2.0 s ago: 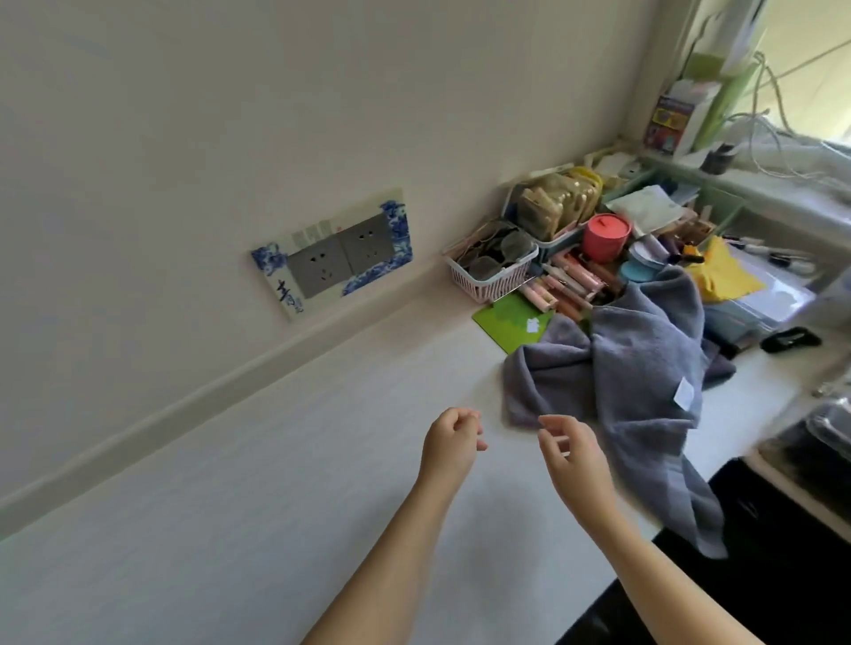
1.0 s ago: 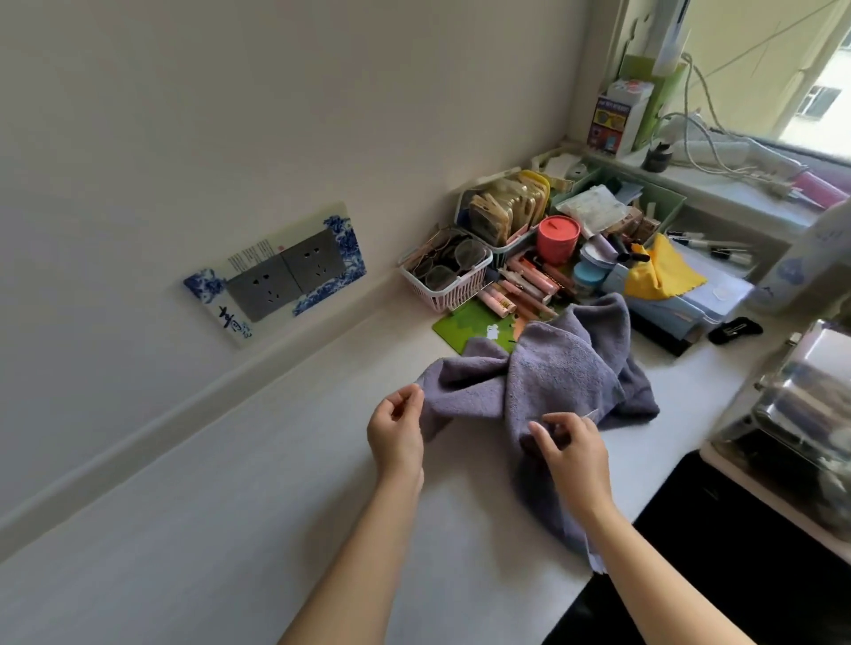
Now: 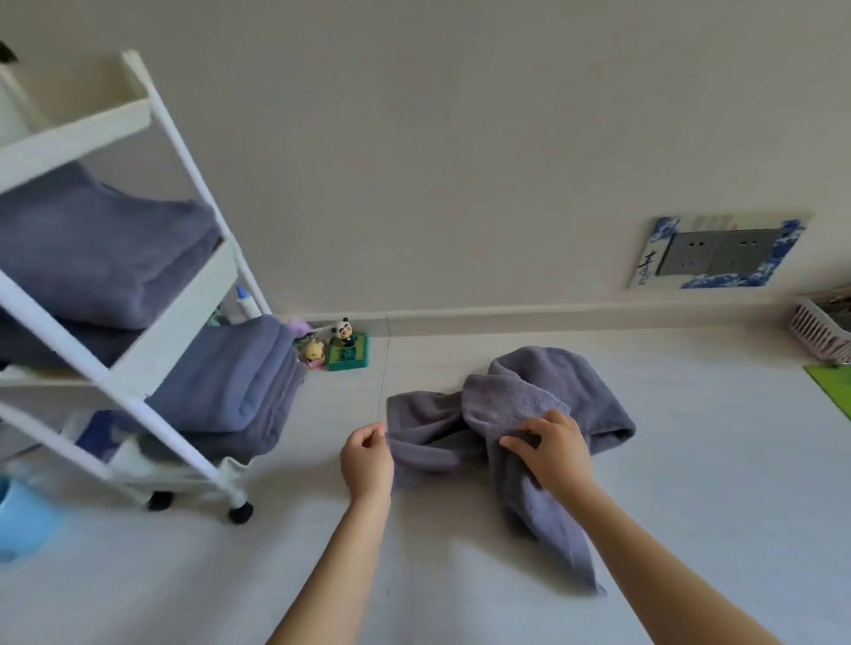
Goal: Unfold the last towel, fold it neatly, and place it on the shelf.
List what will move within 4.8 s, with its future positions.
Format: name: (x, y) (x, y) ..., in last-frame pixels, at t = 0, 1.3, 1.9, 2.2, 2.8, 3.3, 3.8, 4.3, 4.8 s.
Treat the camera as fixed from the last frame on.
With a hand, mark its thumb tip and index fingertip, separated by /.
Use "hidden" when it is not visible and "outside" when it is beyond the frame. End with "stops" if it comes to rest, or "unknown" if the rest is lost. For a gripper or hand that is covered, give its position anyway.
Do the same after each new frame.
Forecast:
purple-gray towel: (516, 415) (737, 383) (835, 443) (754, 434) (734, 442) (758, 482) (703, 470) (661, 460) (621, 442)
left hand: (377, 432)/(384, 424) (841, 329)/(841, 328) (817, 364)/(810, 372) (697, 400)/(671, 394) (673, 409)/(662, 426) (675, 447)/(675, 460) (566, 430)/(534, 414) (499, 442)/(464, 424) (408, 468)/(390, 454)
right hand: (504, 433)/(517, 432) outside outside outside/(841, 424) (757, 440)/(755, 444) (785, 483)/(787, 498) (716, 432)/(726, 416) (617, 414)/(622, 396) (508, 454)/(505, 430)

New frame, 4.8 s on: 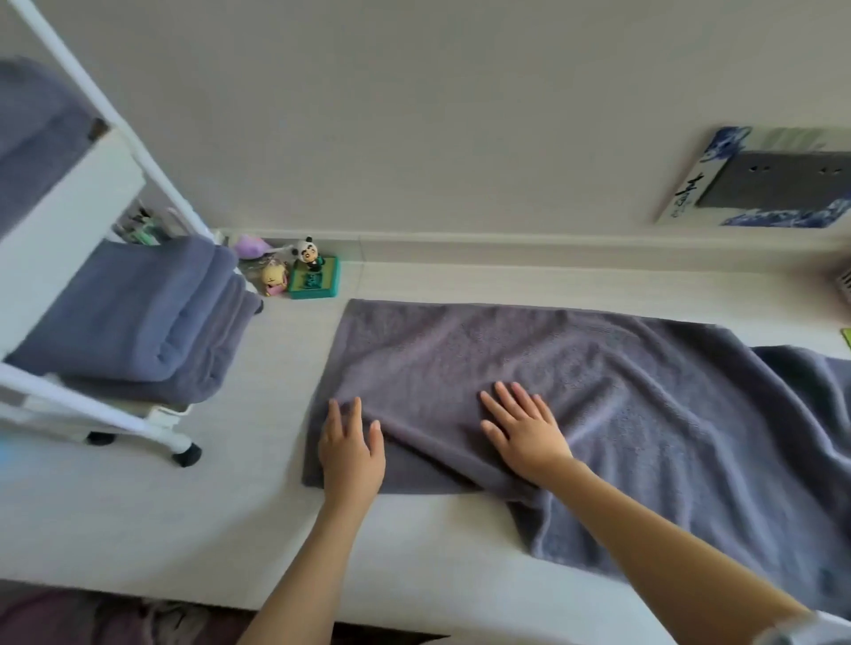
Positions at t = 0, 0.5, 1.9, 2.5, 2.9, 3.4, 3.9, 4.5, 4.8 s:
purple-gray towel: (618, 432) (592, 441) (532, 460) (564, 445) (569, 440) (599, 445) (617, 450) (635, 435) (659, 434)
left hand: (373, 421)/(356, 402) (342, 443)/(322, 469) (321, 460)/(310, 428) (358, 462)/(346, 424) (558, 441)/(551, 401) (590, 441)/(566, 398) (732, 451)/(718, 407) (730, 454)/(707, 418) (755, 450)/(715, 414)
right hand: (484, 419)/(487, 385) (462, 441)/(466, 413) (401, 461)/(425, 419) (542, 468)/(566, 438) (569, 457)/(569, 426) (822, 473)/(822, 445) (830, 483)/(824, 450) outside outside

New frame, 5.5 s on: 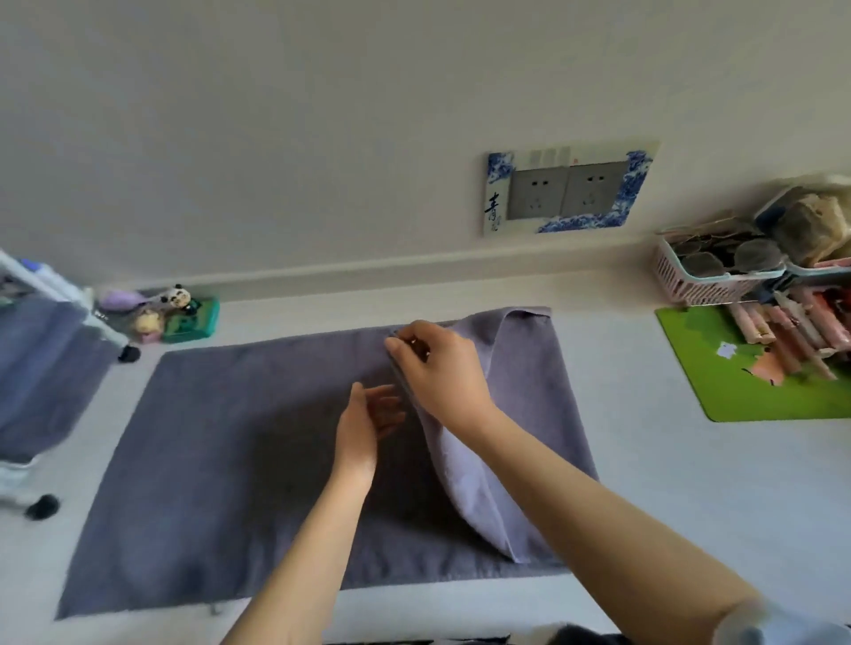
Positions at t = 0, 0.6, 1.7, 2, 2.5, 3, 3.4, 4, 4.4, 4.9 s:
purple-gray towel: (399, 465) (324, 449) (289, 464) (224, 450) (208, 459) (212, 458) (226, 460) (241, 446) (254, 447) (360, 426)
left hand: (354, 385)/(395, 395) (203, 475)/(226, 485) (230, 476)/(238, 479) (118, 444)/(139, 445) (56, 493)/(61, 515) (59, 505)/(53, 521) (74, 502)/(61, 502) (114, 542)/(99, 535) (92, 558)/(94, 531) (272, 484)/(279, 488)
right hand: (386, 338)/(389, 351) (266, 469)/(270, 446) (283, 363)/(281, 370) (171, 296)/(162, 289) (143, 350)/(158, 353) (157, 360)/(171, 364) (150, 374)/(168, 358) (125, 471)/(144, 444) (229, 495)/(257, 472) (387, 416)/(386, 383)

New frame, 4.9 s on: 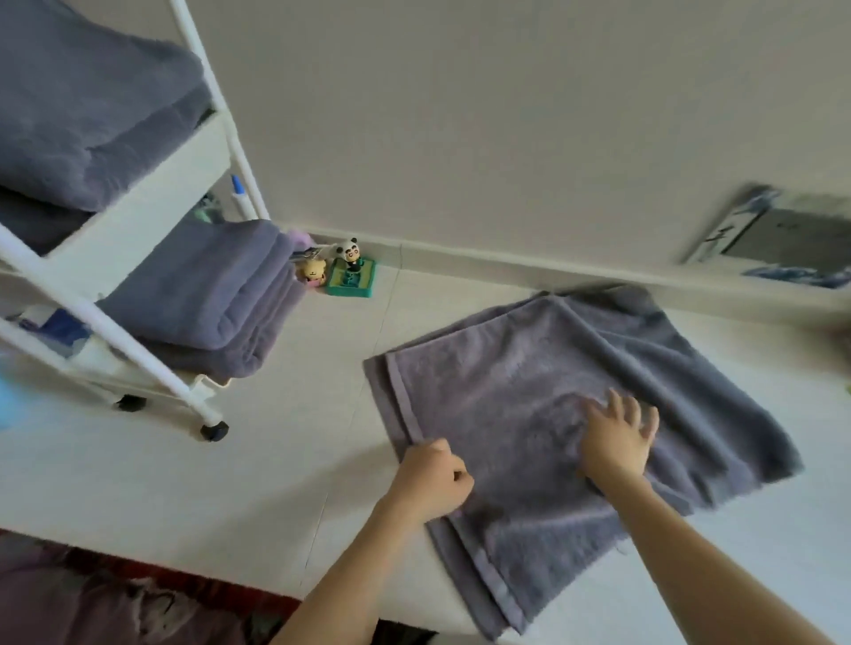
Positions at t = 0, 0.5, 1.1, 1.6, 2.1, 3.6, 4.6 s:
purple-gray towel: (558, 432) (625, 467) (641, 464) (642, 470) (636, 481) (625, 476) (615, 457)
left hand: (466, 466)/(463, 470) (556, 483)/(554, 477) (526, 428)/(499, 431) (505, 423)/(487, 434) (488, 460)/(466, 473) (529, 545)/(530, 490) (571, 469)/(571, 431)
right hand: (583, 428)/(577, 394) (664, 497)/(680, 466) (726, 553)/(741, 590) (744, 606)/(741, 625) outside (682, 594)/(716, 568) (727, 451)/(776, 446)

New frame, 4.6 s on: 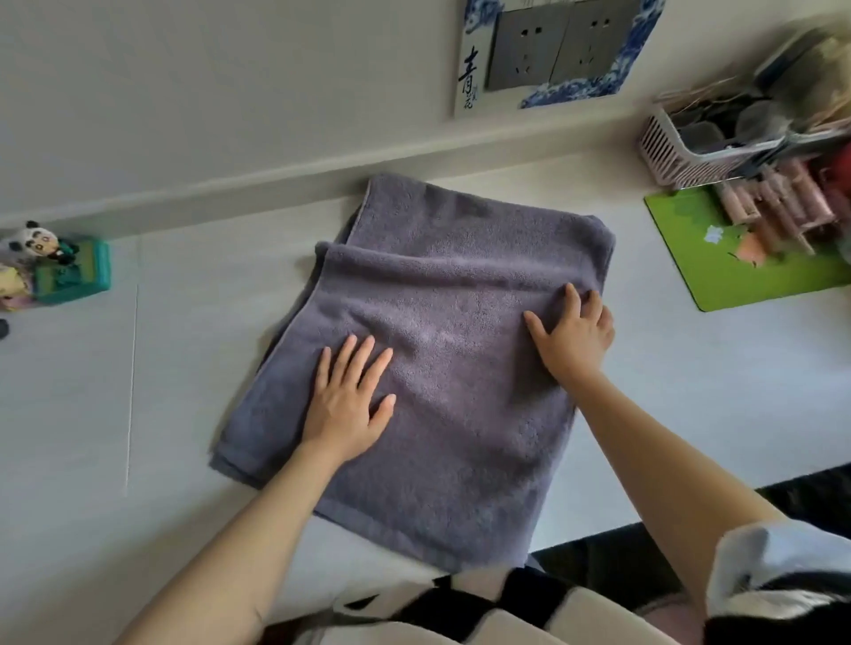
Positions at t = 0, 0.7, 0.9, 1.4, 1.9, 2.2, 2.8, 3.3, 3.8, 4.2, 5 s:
purple-gray towel: (432, 366) (413, 337) (414, 339) (419, 335) (433, 341) (425, 342) (430, 342) (437, 351) (434, 360) (471, 316) (517, 284)
left hand: (390, 400)/(385, 357) (368, 370)/(331, 351) (367, 371)/(330, 352) (362, 367)/(330, 345) (374, 372)/(338, 342) (403, 373)/(369, 340) (471, 397)/(454, 349) (446, 410)/(438, 373) (478, 292)/(473, 285) (534, 190)/(519, 199) (572, 237)/(573, 216)
right hand: (530, 314)/(573, 288) (592, 279)/(616, 291) (603, 259)/(594, 276) (595, 246)/(582, 242) (639, 287)/(657, 247) (604, 289)/(623, 261) (543, 346)/(538, 319) (557, 344)/(569, 326) (571, 326)/(583, 308) (569, 313)/(589, 316) (608, 300)/(621, 275)

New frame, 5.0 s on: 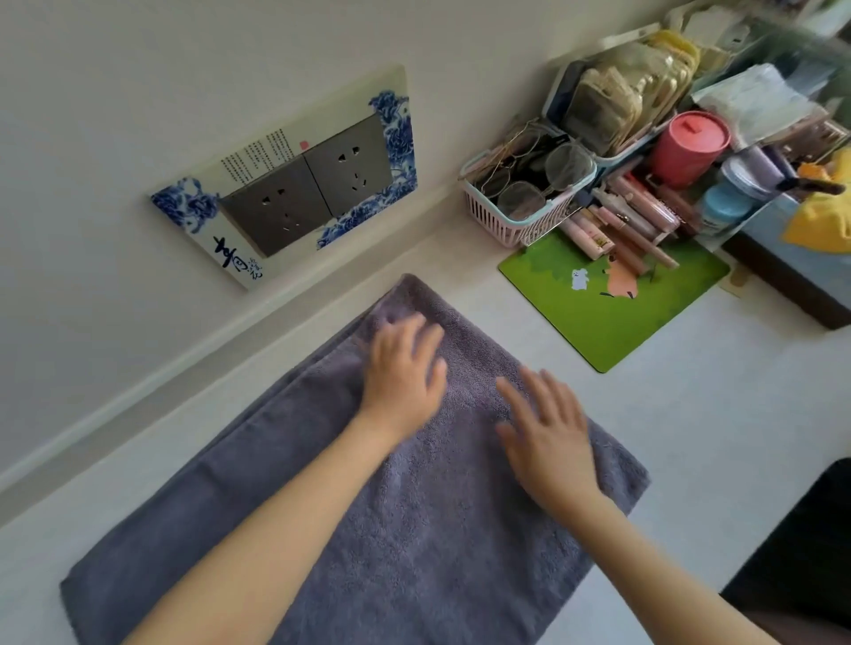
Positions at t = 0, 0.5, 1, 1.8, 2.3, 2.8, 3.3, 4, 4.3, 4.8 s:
purple-gray towel: (379, 492) (376, 499) (378, 504) (333, 620) outside outside outside (402, 547) (407, 533) (398, 543)
left hand: (440, 362)/(434, 331) (402, 408)/(395, 365) (286, 474)/(262, 433) outside outside outside outside (314, 541)/(293, 541) (318, 527)/(306, 499) (306, 627)/(302, 560)
right hand: (505, 418)/(508, 380) (485, 436)/(489, 391) (482, 389)/(482, 352) outside outside outside outside (475, 555)/(493, 545) (504, 553)/(501, 532) (468, 637)/(485, 575)

